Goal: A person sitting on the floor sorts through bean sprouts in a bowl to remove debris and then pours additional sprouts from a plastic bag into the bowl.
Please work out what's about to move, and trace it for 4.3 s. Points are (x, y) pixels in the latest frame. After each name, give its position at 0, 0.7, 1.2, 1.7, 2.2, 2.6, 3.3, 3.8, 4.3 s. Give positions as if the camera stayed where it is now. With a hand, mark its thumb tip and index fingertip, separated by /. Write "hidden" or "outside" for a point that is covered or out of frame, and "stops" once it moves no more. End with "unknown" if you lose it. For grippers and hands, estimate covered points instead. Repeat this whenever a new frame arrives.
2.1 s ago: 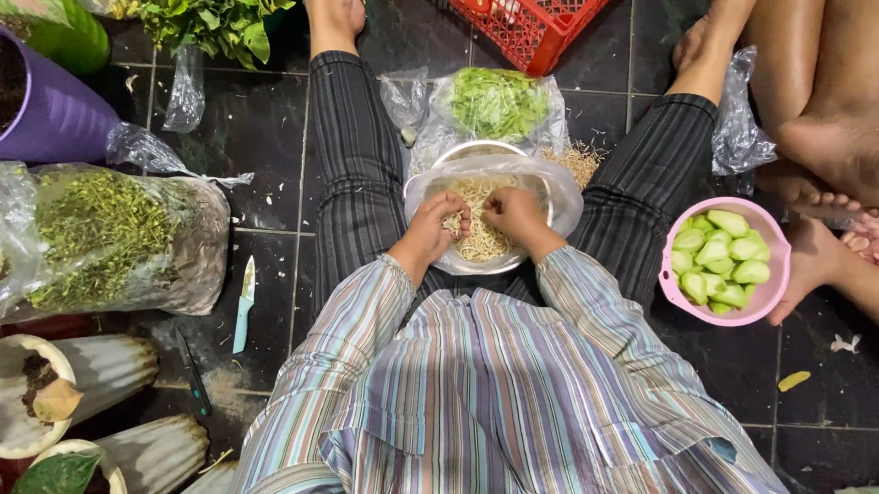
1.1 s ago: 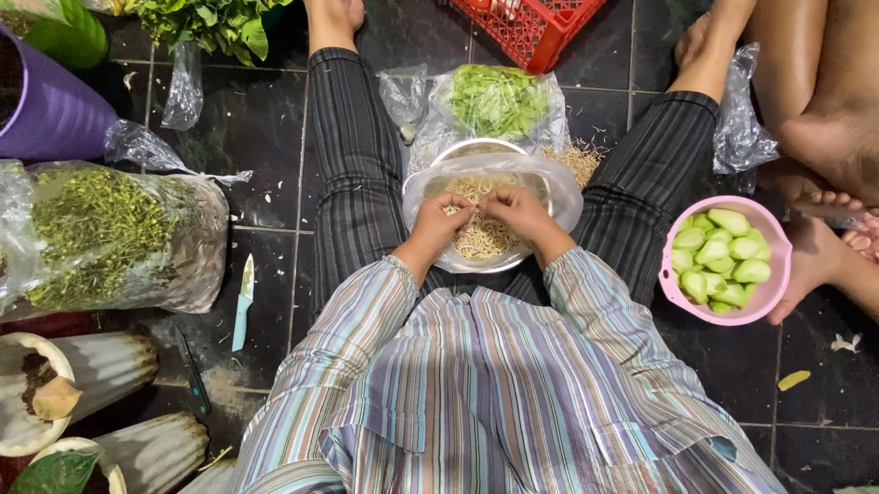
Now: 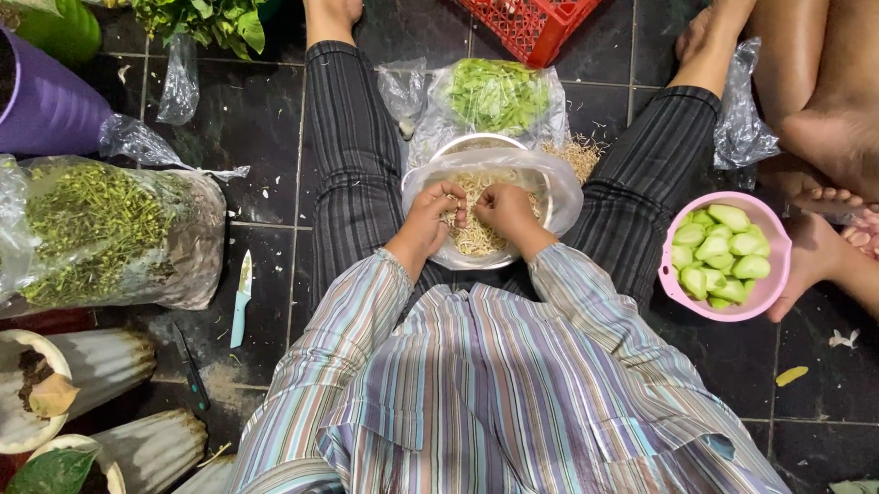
left hand: (457, 200)/(461, 192) (475, 208)/(473, 206) (474, 212)/(473, 208) (463, 202)/(466, 201) (463, 195)/(462, 197) (472, 204)/(471, 201) (477, 214)/(475, 212) (455, 197)/(457, 196) (457, 199)/(459, 193)
right hand: (477, 211)/(482, 209) (478, 197)/(477, 194) (476, 202)/(478, 201) (502, 192)/(500, 184) (488, 198)/(488, 196) (475, 213)/(477, 203) (477, 206)/(483, 204) (498, 194)/(494, 190) (480, 207)/(480, 201)

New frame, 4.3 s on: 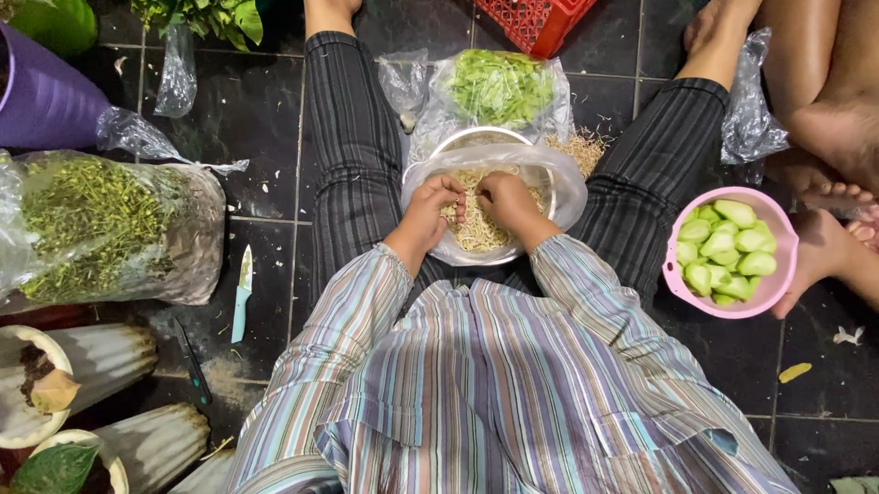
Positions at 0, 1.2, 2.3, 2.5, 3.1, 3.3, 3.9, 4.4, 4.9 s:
left hand: (457, 193)/(459, 187) (474, 216)/(475, 209) (461, 192)/(465, 186) (472, 196)/(472, 190) (458, 189)/(457, 184) (455, 188)/(458, 182) (468, 196)/(469, 187) (476, 204)/(470, 192) (475, 207)/(472, 202)
right hand: (480, 201)/(480, 194) (477, 203)/(480, 203) (490, 190)/(489, 191) (486, 197)/(485, 194) (500, 182)/(498, 178) (488, 187)/(483, 184) (486, 186)/(485, 189) (477, 190)/(478, 190) (475, 192)/(475, 195)

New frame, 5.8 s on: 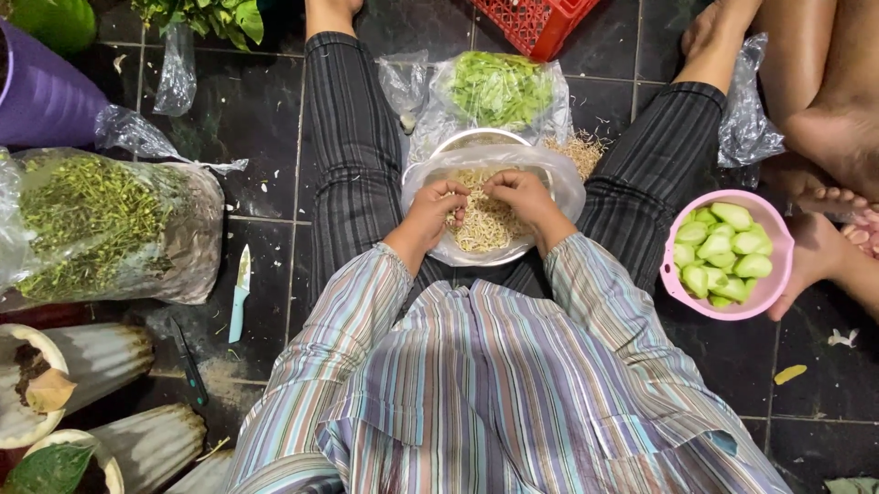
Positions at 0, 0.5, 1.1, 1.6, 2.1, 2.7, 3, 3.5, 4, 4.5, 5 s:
left hand: (465, 198)/(465, 190) (470, 199)/(469, 193) (458, 191)/(463, 186) (455, 179)/(469, 189) (457, 186)/(458, 186) (473, 203)/(473, 195) (472, 205)/(471, 196) (471, 203)/(469, 196) (459, 194)/(454, 189) (459, 197)/(462, 190) (471, 197)/(468, 197)
right hand: (488, 192)/(484, 194) (484, 196)/(479, 190) (480, 210)/(480, 203) (481, 197)/(479, 192) (481, 210)/(483, 203) (485, 203)/(483, 204) (477, 203)/(479, 206) (477, 199)/(477, 198) (492, 192)/(487, 184) (488, 198)/(488, 194) (478, 215)/(484, 209)

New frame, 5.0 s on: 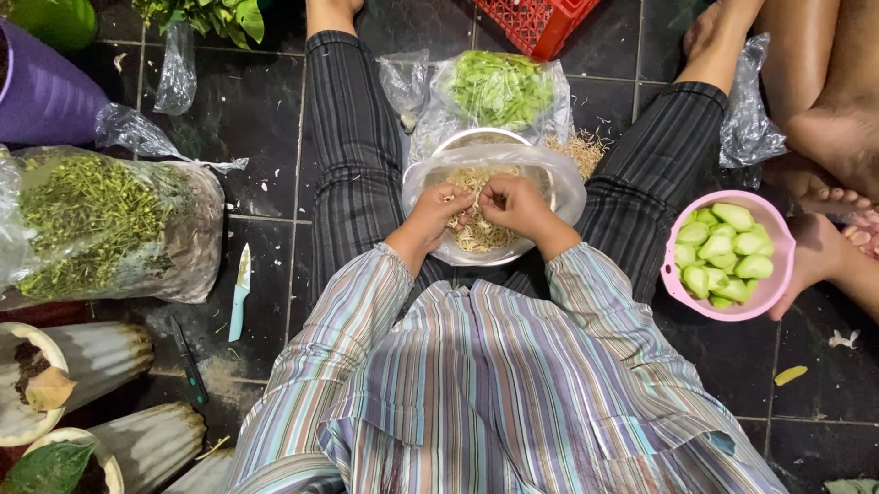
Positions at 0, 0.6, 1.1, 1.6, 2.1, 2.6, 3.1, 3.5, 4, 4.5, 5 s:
clear plastic bag of bean sprouts: (492, 203) (492, 203) (492, 203) (492, 203) (484, 201) (627, 148) (677, 157) (676, 159) (499, 158) (455, 168) (464, 167)
handful of bean sprouts: (457, 217) (454, 215) (451, 218) (451, 216) (406, 203) (435, 189) hidden hidden hidden hidden hidden
left hand: (473, 197)/(470, 197) (468, 191)/(465, 193) (465, 194)/(462, 196) (466, 193)/(462, 195) (411, 172)/(410, 175) (440, 165)/(440, 164) (483, 188)/(498, 169) (554, 159)/(553, 165) (421, 161)/(430, 163) (372, 154)/(376, 172) (454, 197)/(447, 191)
right hand: (480, 215)/(486, 209) (478, 200)/(482, 199) (598, 137)/(595, 140) (606, 129)/(615, 139) (532, 159)/(522, 146) (720, 90)/(711, 81) (793, 125)/(790, 99) (808, 131)/(802, 107) (603, 115)/(592, 104) (536, 164)/(538, 151) (491, 148)/(481, 143)

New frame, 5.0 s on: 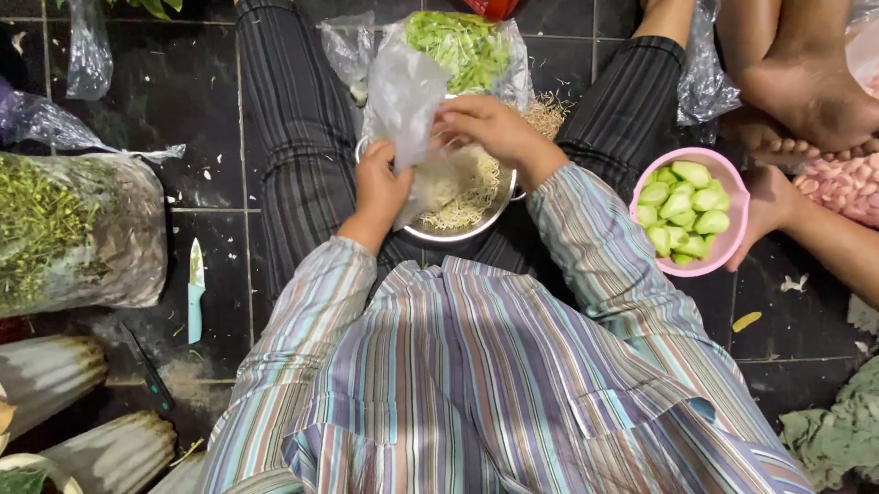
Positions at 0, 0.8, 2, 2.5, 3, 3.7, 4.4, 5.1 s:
right hand: (446, 113)/(435, 107) (510, 165)/(510, 159) (514, 172)/(515, 168) (529, 160)/(533, 154) (557, 140)/(550, 138) (506, 165)/(507, 170) (574, 136)/(576, 129) (583, 110)/(565, 112)

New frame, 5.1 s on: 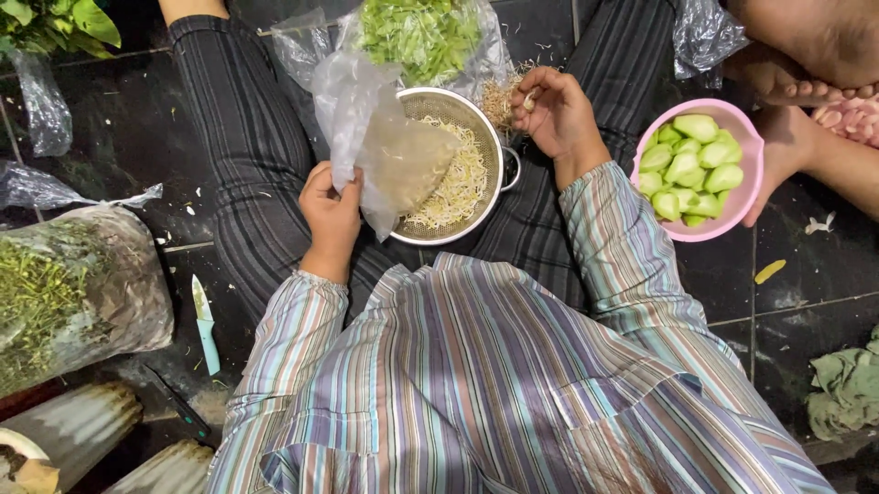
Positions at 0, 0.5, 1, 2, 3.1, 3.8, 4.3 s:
clear plastic bag of bean sprouts: (374, 140) (401, 146) (414, 156) (392, 164) (398, 165) (404, 171) (415, 168)
left hand: (358, 175)/(357, 175) (422, 213)/(416, 206) (445, 229)/(437, 209) (361, 144)/(345, 135) (366, 152)/(345, 139) (370, 155)/(350, 149) (372, 160)/(359, 144)
right hand: (548, 75)/(528, 82) (521, 96)/(520, 93) (506, 114)/(501, 106) (522, 92)/(526, 86) (522, 117)/(528, 124) (555, 110)/(559, 112) (561, 76)/(561, 83)

